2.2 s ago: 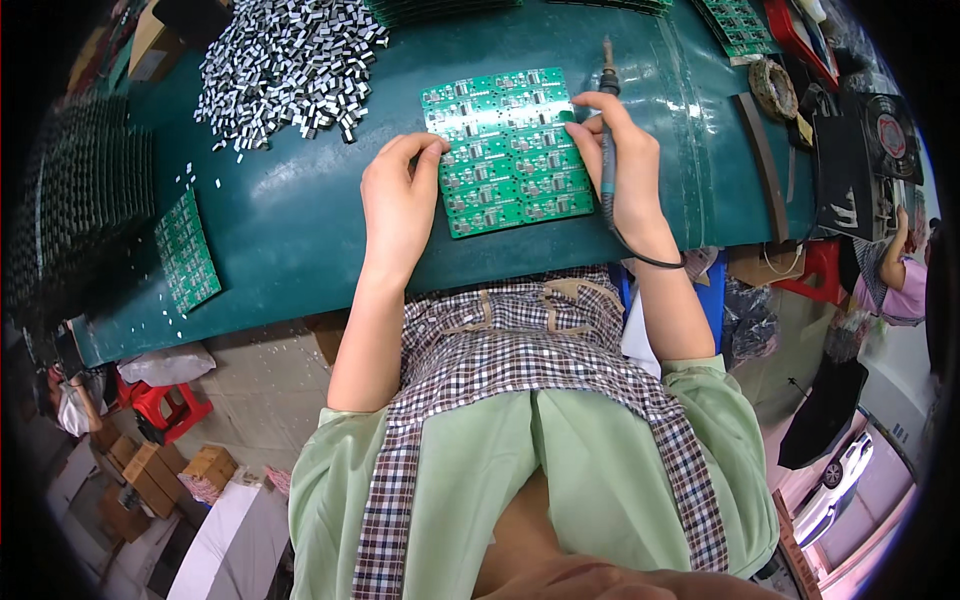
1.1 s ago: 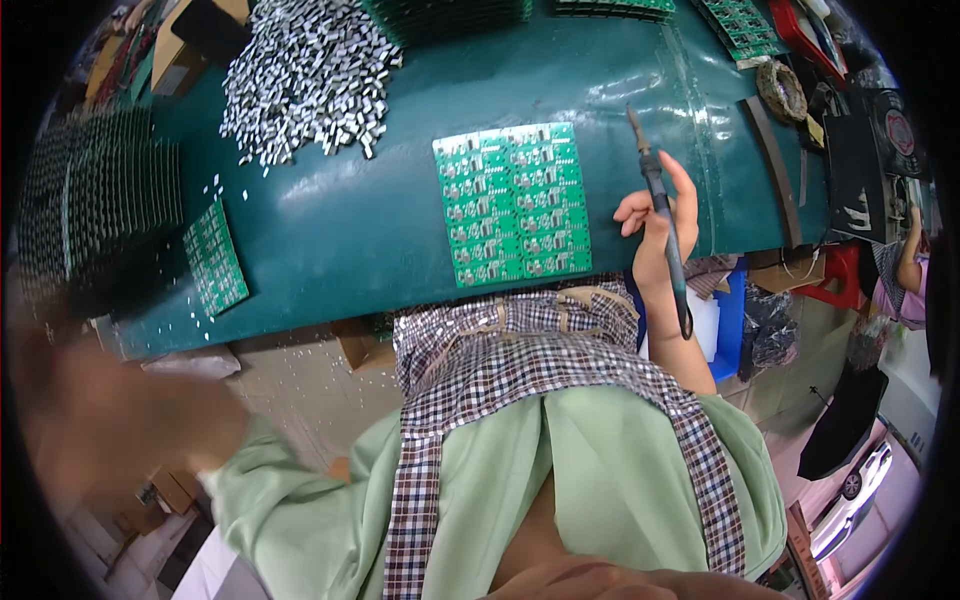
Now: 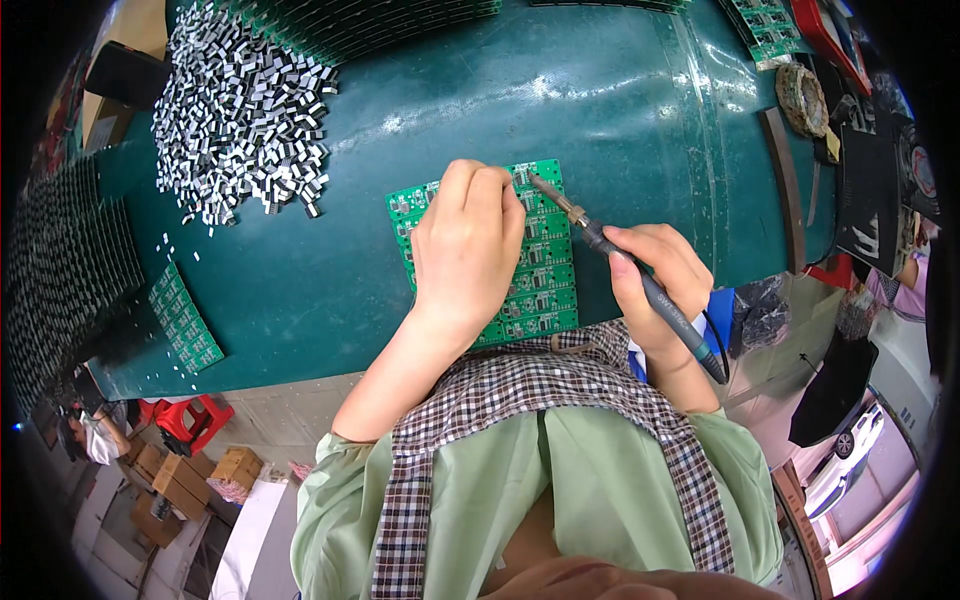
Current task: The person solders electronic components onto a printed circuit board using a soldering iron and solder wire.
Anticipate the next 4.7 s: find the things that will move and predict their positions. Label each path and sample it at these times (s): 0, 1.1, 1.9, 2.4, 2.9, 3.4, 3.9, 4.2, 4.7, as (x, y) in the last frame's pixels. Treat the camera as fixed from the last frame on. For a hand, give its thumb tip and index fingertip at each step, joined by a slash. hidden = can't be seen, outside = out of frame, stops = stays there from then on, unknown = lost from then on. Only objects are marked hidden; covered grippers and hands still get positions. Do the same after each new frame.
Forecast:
soldering iron: (626, 270) (636, 282) (623, 305) (626, 318) (620, 320) (626, 341) (619, 350) (625, 354) (627, 354)
thin solder wire: (518, 174) (508, 220) (527, 215) (526, 232) (529, 228) (520, 255) (534, 255) (517, 272) (518, 279)
left hand: (501, 193)/(502, 184) (505, 227)/(502, 216) (517, 220)/(513, 211) (515, 242)/(513, 231) (517, 239)/(515, 231) (514, 262)/(512, 255) (519, 264)/(521, 257) (517, 274)/(517, 269) (515, 281)/(516, 274)
right hand: (609, 252)/(614, 230) (625, 272)/(631, 248) (608, 289)/(614, 271) (616, 303)/(621, 287) (609, 307)/(613, 289) (617, 324)/(622, 310) (608, 332)/(613, 319) (616, 338)/(622, 324) (616, 339)/(621, 324)

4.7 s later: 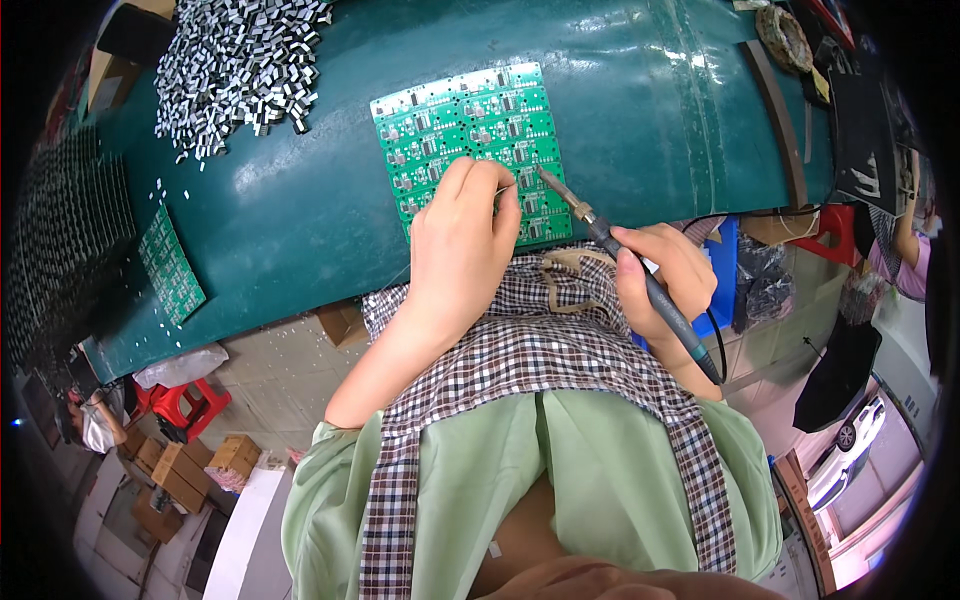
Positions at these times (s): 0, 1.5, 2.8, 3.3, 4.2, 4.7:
soldering iron: (629, 262) (626, 296) (626, 314) (635, 320) (534, 169) (529, 171)
thin solder wire: (506, 187) (524, 211) (524, 231) (513, 237) (410, 108) (423, 107)
left hand: (503, 192)/(503, 182) (521, 218)/(516, 210) (513, 238)/(514, 230) (506, 241)/(505, 235) (405, 114)/(401, 107) (415, 114)/(412, 105)
right hand: (615, 247)/(619, 228) (612, 279)/(615, 265) (615, 297)/(619, 285) (628, 308)/(635, 293) (517, 158)/(519, 137) (511, 161)/(515, 136)

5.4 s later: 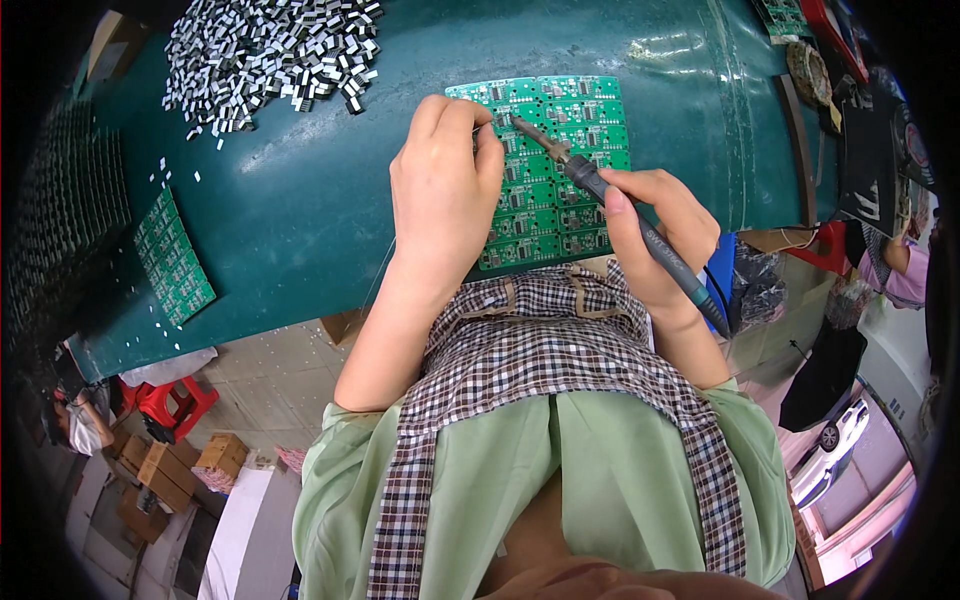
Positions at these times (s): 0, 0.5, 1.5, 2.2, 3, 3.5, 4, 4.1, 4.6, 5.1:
soldering iron: (622, 207) (623, 225) (623, 237) (623, 253) (624, 245) (619, 237) (633, 252) (630, 253) (625, 267) (613, 266)
thin solder wire: (485, 126) (505, 132) (496, 147) (494, 164) (483, 171) (489, 151) (477, 185) (482, 185) (494, 196) (497, 193)
left hand: (485, 131)/(481, 126) (490, 138)/(487, 127) (490, 155)/(488, 144) (490, 173)/(487, 163) (483, 171)/(481, 161) (482, 156)/(480, 148) (482, 183)/(480, 173) (484, 185)/(482, 175) (489, 203)/(486, 190) (490, 195)/(491, 185)
right hand: (607, 192)/(610, 174) (608, 210)/(612, 192) (610, 220)/(610, 200) (612, 238)/(613, 217) (607, 232)/(613, 211) (603, 227)/(608, 204) (617, 242)/(621, 217) (617, 242)/(622, 218) (628, 269)/(628, 248) (612, 263)/(610, 243)

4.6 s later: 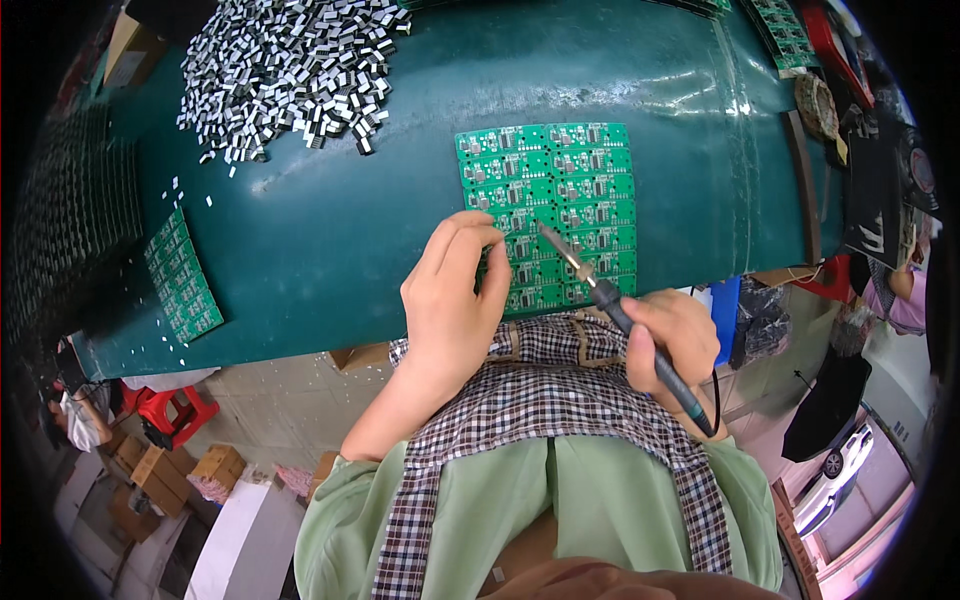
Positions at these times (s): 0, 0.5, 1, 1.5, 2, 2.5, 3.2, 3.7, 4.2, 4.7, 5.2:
soldering iron: (626, 318) (613, 315) (611, 327) (614, 323) (614, 339) (609, 352) (610, 362) (617, 377) (610, 378) (611, 388) (649, 354)
thin solder wire: (499, 243) (503, 240) (518, 234) (505, 242) (510, 253) (522, 257) (516, 271) (511, 287) (513, 293) (526, 308) hidden
left hand: (495, 249)/(492, 237) (496, 241)/(497, 232) (505, 241)/(503, 231) (496, 248)/(496, 239) (500, 258)/(502, 251) (514, 264)/(514, 256) (507, 278)/(509, 270) (507, 293)/(502, 290) (510, 297)/(509, 291) (514, 305)/(516, 297) (476, 283)/(461, 264)
right hand: (628, 319)/(629, 300) (613, 312)/(612, 293) (609, 323)/(608, 305) (611, 317)/(613, 302) (611, 332)/(613, 316) (607, 345)/(607, 329) (606, 354)/(606, 339) (615, 368)/(614, 355) (609, 370)/(610, 357) (611, 384)/(613, 366) (660, 421)/(664, 312)

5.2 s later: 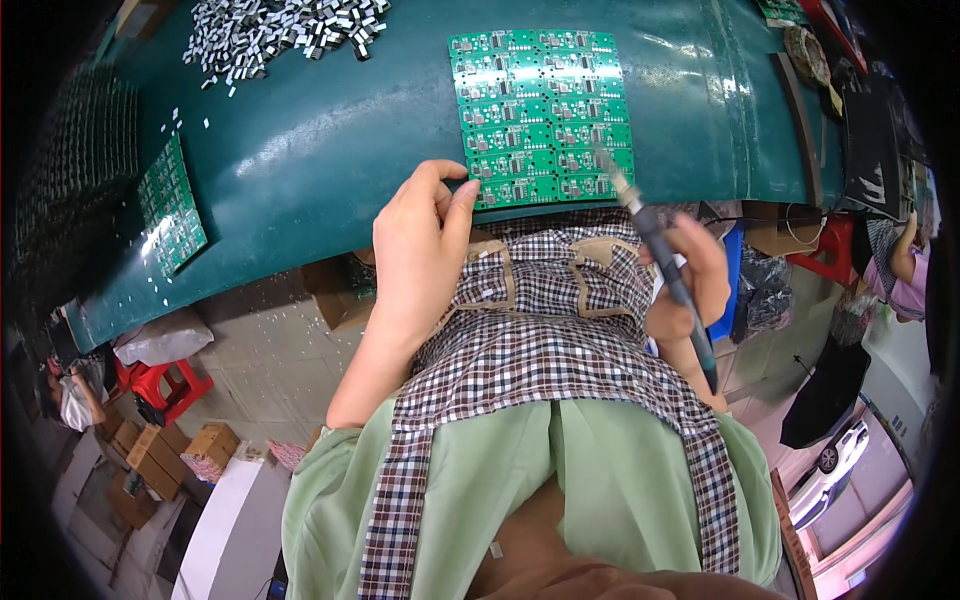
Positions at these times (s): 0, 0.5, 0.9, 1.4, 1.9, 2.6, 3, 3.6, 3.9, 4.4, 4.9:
soldering iron: (660, 252) (742, 229) (760, 197) (768, 69) outside (744, 148) (699, 186) (686, 177) (693, 176) (709, 163) (647, 103)
green circuit board panel: (545, 115) (475, 133) (148, 222) (171, 202) stops
green circuit board panel: hidden outside outside outside outside (623, 155) (592, 228) (571, 207) (584, 207) (570, 155) (539, 125)
left hand: (471, 190)/(455, 171) (378, 190)/(374, 171) (146, 272)/(146, 259) (163, 254)/(161, 244) (149, 287)/(152, 272) (466, 183)/(468, 123) (455, 240)/(485, 206) (427, 232)/(453, 186) (441, 228)/(464, 189) (459, 173)/(447, 156) (402, 111)/(413, 116)
right hand: (680, 324)/(671, 214) (742, 246)/(748, 204) (747, 182)/(749, 147) (743, 34)/(743, 20) outside (708, 159)/(705, 139) (656, 215)/(661, 198) (646, 192)/(651, 180) (650, 194)/(654, 179) (644, 158)/(674, 130) (607, 130)/(619, 90)

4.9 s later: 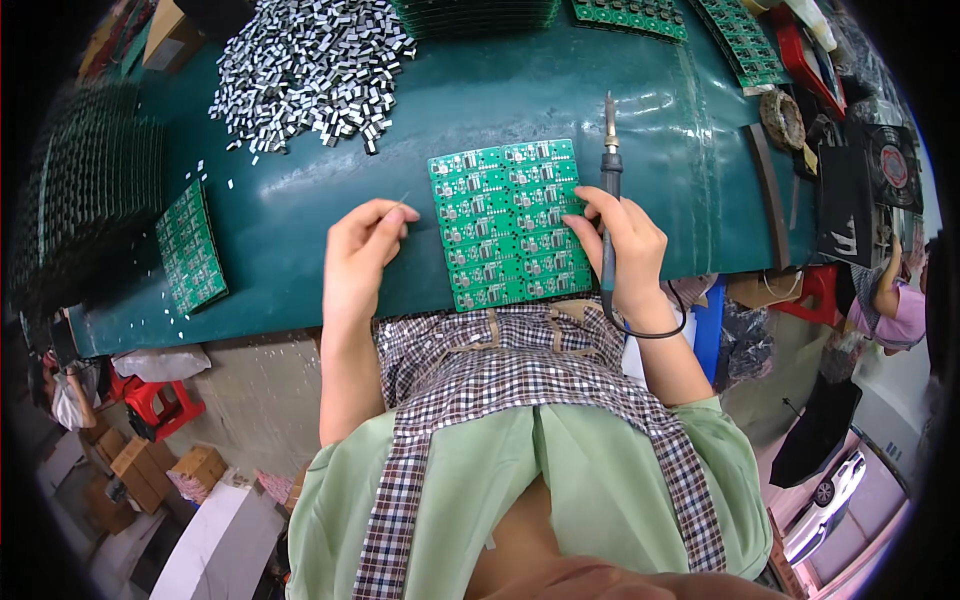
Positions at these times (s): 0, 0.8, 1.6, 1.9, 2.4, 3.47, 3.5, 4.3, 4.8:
soldering iron: (610, 195) (636, 226) (629, 233) (636, 248) (628, 255) (638, 289) (640, 290) (633, 306) (635, 316)
thin solder wire: (402, 201) (535, 162) (543, 165) (537, 180) (543, 184) (541, 219) (536, 223) (550, 231) (544, 246)
left hand: (401, 203)/(410, 206) (522, 170)/(526, 160) (529, 177)/(528, 169) (524, 188)/(527, 178) (529, 196)/(534, 186) (531, 224)/(533, 215) (530, 227)/(532, 218) (540, 237)/(543, 229) (533, 250)/(536, 243)
right hand: (575, 219)/(585, 186) (622, 219)/(626, 200) (616, 228)/(619, 206) (626, 242)/(627, 217) (617, 247)/(616, 223) (626, 279)/(625, 257) (630, 281)/(629, 259) (625, 296)/(624, 276) (626, 302)/(623, 284)

